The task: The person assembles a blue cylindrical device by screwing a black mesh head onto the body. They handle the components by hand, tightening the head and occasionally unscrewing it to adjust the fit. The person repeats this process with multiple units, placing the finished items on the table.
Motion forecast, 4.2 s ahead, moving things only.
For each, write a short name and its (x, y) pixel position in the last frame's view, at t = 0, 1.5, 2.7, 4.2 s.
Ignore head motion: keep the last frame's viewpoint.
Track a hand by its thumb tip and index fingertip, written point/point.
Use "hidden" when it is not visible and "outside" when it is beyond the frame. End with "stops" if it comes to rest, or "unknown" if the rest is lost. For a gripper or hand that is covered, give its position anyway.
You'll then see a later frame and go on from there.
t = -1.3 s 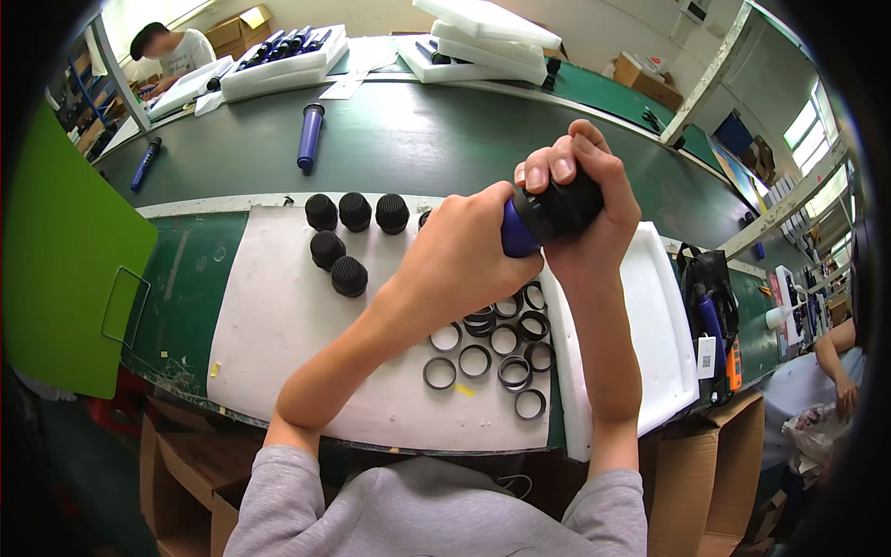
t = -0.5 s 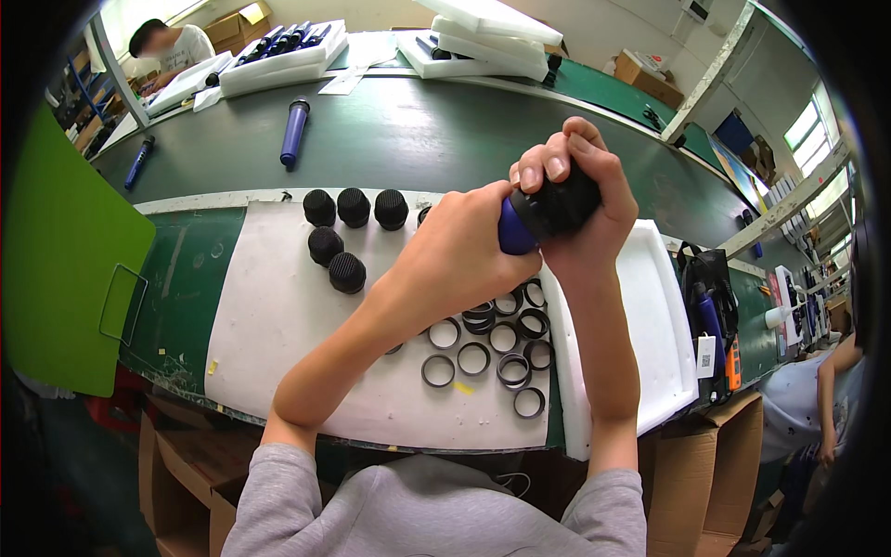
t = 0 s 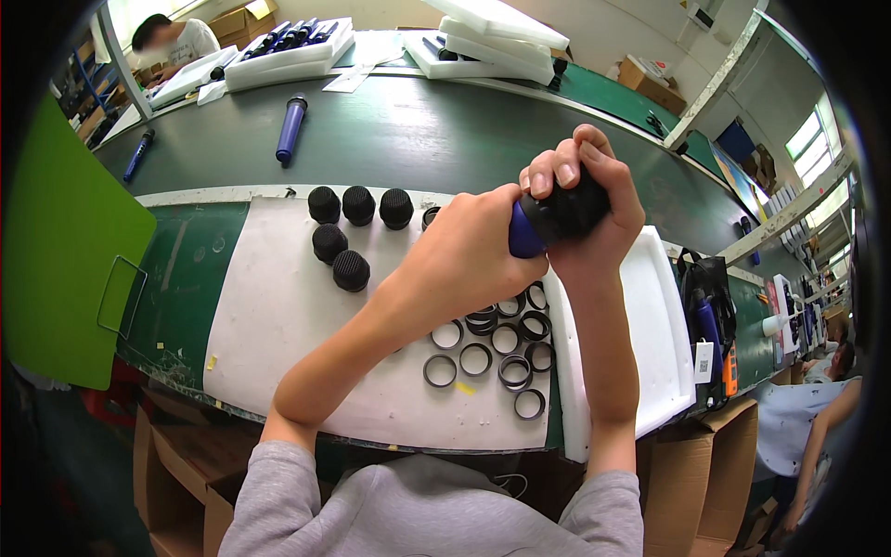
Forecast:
blue microphone body: (522, 234) (535, 264) (522, 267) (463, 191)
black mesh microphone head: (574, 206) (616, 240) (604, 243) (544, 160)
left hand: (538, 258)/(519, 231) (568, 298)/(550, 216) (548, 291)/(536, 221) (499, 215)/(462, 184)
right hand: (597, 154)/(575, 131) (659, 178)/(630, 136) (649, 187)/(617, 143) (561, 183)/(556, 114)

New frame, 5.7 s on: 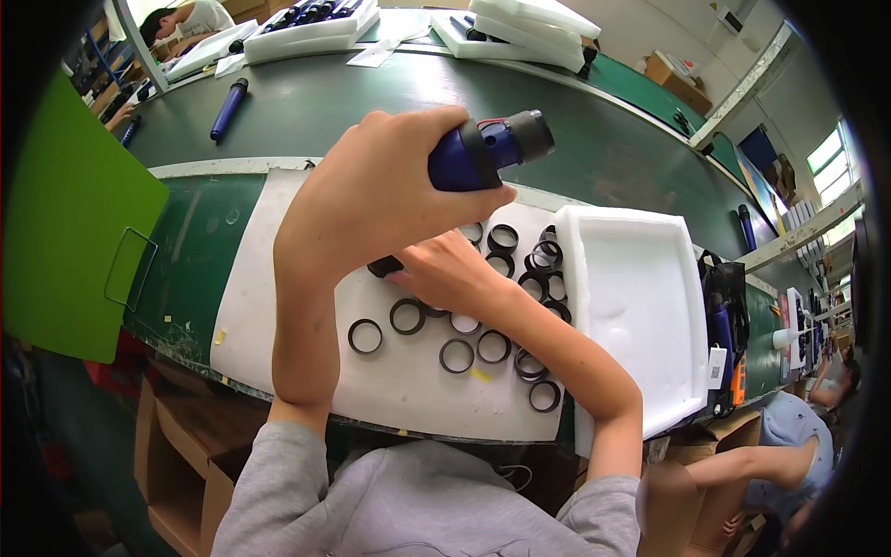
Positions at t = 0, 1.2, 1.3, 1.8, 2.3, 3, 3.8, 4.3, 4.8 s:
blue microphone body: (452, 162) (456, 173) (461, 176) (466, 173) (479, 172) (486, 170) (494, 181) (497, 186) (491, 188)
black mesh microphone head: (386, 265) (435, 263) (435, 263) (435, 263) (435, 263) (435, 263) (435, 263) hidden hidden
black mesh microphone head: hidden (581, 112) (621, 94) (593, 124) (573, 139) (563, 143) (568, 158) (577, 169) (576, 170)
left hand: (491, 198)/(449, 161) (504, 215)/(470, 167) (509, 217)/(474, 167) (519, 211)/(481, 161) (541, 206)/(510, 139) (524, 198)/(493, 146) (530, 208)/(495, 154) (533, 219)/(502, 159) (530, 222)/(504, 155)
right hand: (394, 276)/(378, 244) (569, 135)/(578, 91) (624, 111)/(616, 72) (585, 159)/(600, 73) (575, 177)/(578, 91) (562, 172)/(568, 112) (561, 166)/(572, 161) (564, 179)/(578, 161) (577, 202)/(581, 137)

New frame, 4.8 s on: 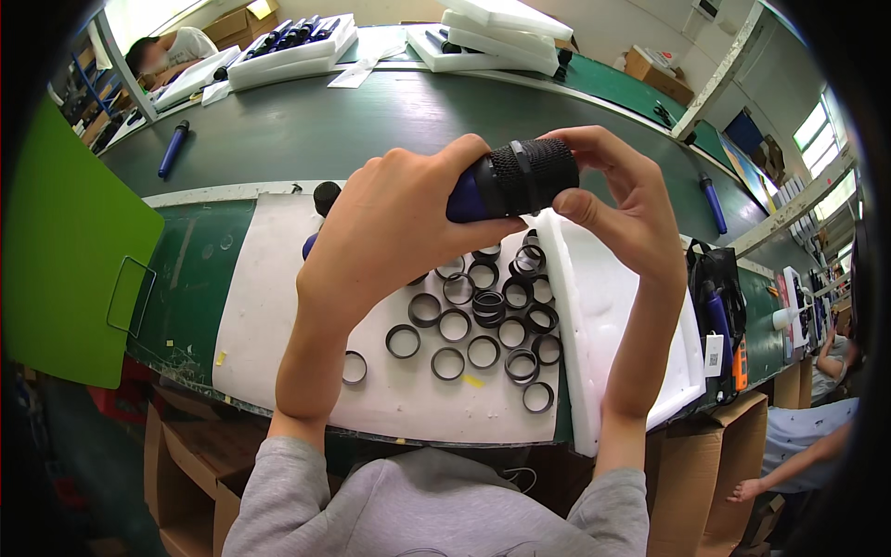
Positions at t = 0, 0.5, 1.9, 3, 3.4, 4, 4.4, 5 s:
blue microphone body: (464, 199) (468, 202) (503, 212) (495, 206) (495, 204) (498, 211) stops
black mesh microphone head: (533, 174) (535, 179) (556, 188) (565, 173) (560, 172) (561, 182) (563, 182) (569, 183)
left hand: (503, 228)/(474, 167) (507, 233)/(472, 175) (543, 237)/(501, 192) (543, 226)/(507, 185) (540, 223)/(502, 184) (542, 233)/(511, 185) (540, 234)/(509, 184) (547, 239)/(515, 194)
right hand: (543, 205)/(546, 141) (545, 177)/(552, 172) (559, 127)/(552, 170) (598, 159)/(572, 153) (587, 159)/(568, 146) (573, 176)/(565, 159) (556, 186)/(560, 172) (572, 203)/(569, 171)

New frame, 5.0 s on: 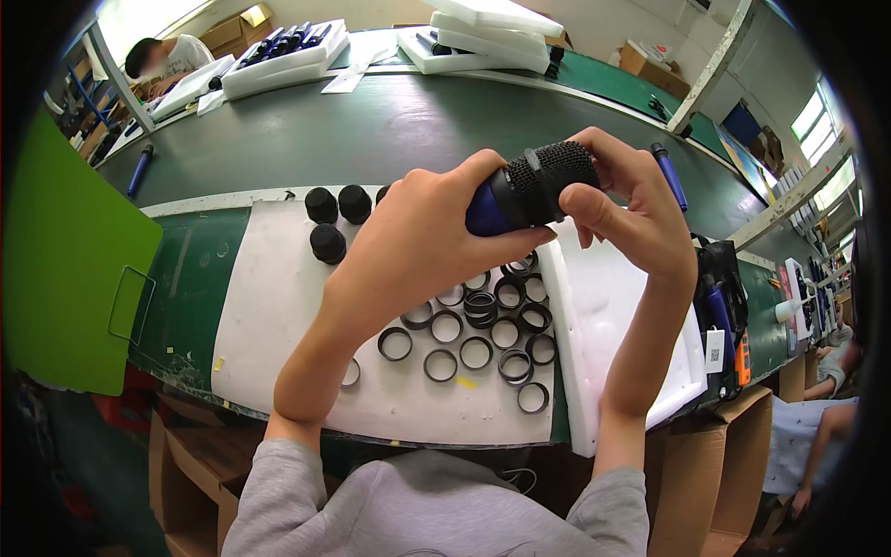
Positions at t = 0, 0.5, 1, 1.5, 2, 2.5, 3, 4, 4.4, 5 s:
blue microphone body: (483, 214) (491, 221) (472, 226) (493, 225) (521, 232) (509, 237) (503, 236) (494, 231) (497, 231) (491, 224)
black mesh microphone head: (551, 180) (560, 187) (560, 191) (558, 191) (569, 203) (570, 208) (565, 196) (565, 194) (576, 194) (558, 184)
left hand: (532, 238)/(499, 194) (538, 247)/(499, 204) (526, 268)/(509, 205) (532, 264)/(519, 198) (546, 251)/(526, 178) (544, 263)/(528, 212) (561, 261)/(533, 211) (559, 257)/(524, 188) (548, 251)/(519, 181) (534, 241)/(501, 180)
right hand: (552, 199)/(553, 167) (539, 205)/(560, 184) (540, 222)/(544, 154) (552, 147)/(551, 150) (560, 139)/(562, 122) (582, 133)/(554, 125) (582, 131)/(537, 128) (607, 159)/(541, 111) (587, 248)/(577, 124) (558, 221)/(566, 149)

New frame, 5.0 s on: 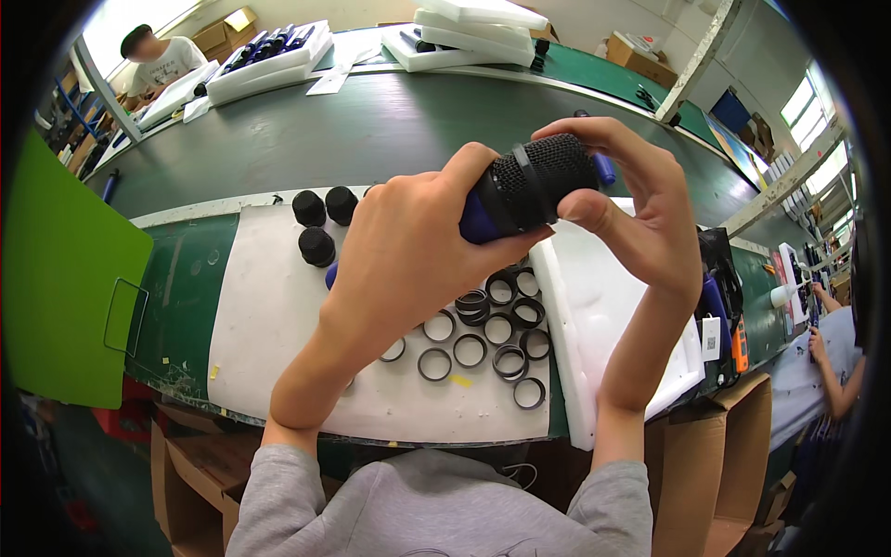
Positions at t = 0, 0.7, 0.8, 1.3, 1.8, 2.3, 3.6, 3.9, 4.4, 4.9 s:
blue microphone body: (477, 220) (387, 196) (380, 197) (379, 196) (377, 193) (372, 197) (373, 196) (387, 202) (458, 224) (454, 216)
black mesh microphone head: (544, 177) (508, 154) (511, 156) (491, 149) (503, 153) (512, 160) (496, 156) (496, 159) (543, 178) (528, 172)
left hand: (523, 235)/(487, 175) (447, 197)/(424, 156) (442, 194)/(421, 150) (441, 196)/(415, 152) (441, 199)/(406, 144) (437, 203)/(408, 151) (435, 199)/(410, 156) (452, 206)/(428, 165) (510, 241)/(472, 189) (503, 234)/(462, 179)
right hand: (545, 215)/(551, 141) (485, 199)/(514, 166) (489, 216)/(512, 175) (467, 210)/(518, 175) (493, 216)/(513, 156) (497, 218)/(517, 172) (499, 208)/(494, 147) (500, 207)/(488, 144) (560, 223)/(539, 123) (539, 223)/(521, 120)

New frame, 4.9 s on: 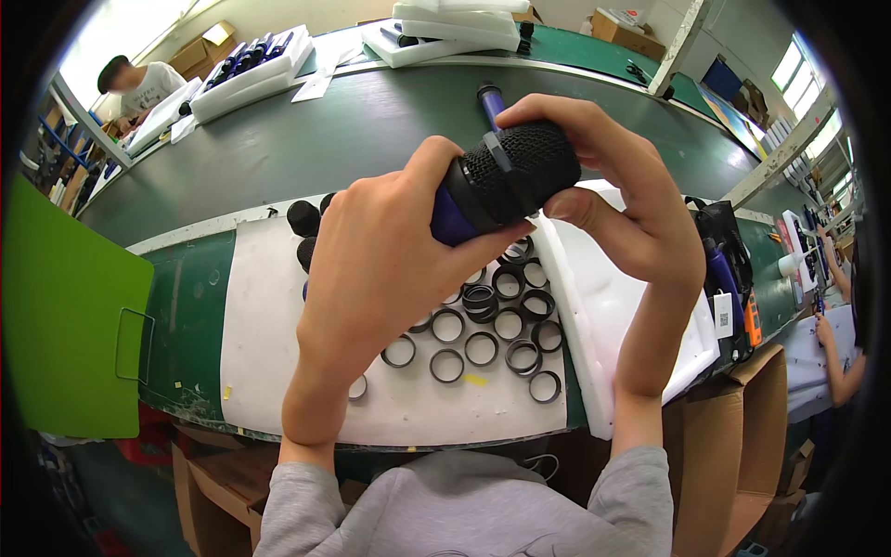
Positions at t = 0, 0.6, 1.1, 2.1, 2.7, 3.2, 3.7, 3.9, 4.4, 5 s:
blue microphone body: (451, 219) (452, 217) (466, 222) (459, 211) (455, 209) (460, 204) stops
left hand: (503, 232)/(456, 178) (503, 228)/(461, 170) (513, 230)/(468, 181) (512, 227)/(466, 178) (511, 231)/(466, 187) (512, 217)/(463, 183) (517, 215)/(474, 151) (513, 218)/(476, 170) (515, 218)/(475, 184) (512, 217)/(464, 185)
right hand: (540, 223)/(512, 112) (532, 211)/(511, 126) (524, 181)/(539, 166) (523, 186)/(533, 156) (524, 180)/(516, 132) (526, 173)/(514, 117) (523, 169)/(519, 143) (522, 171)/(526, 156) (528, 200)/(527, 139) (523, 193)/(524, 144)

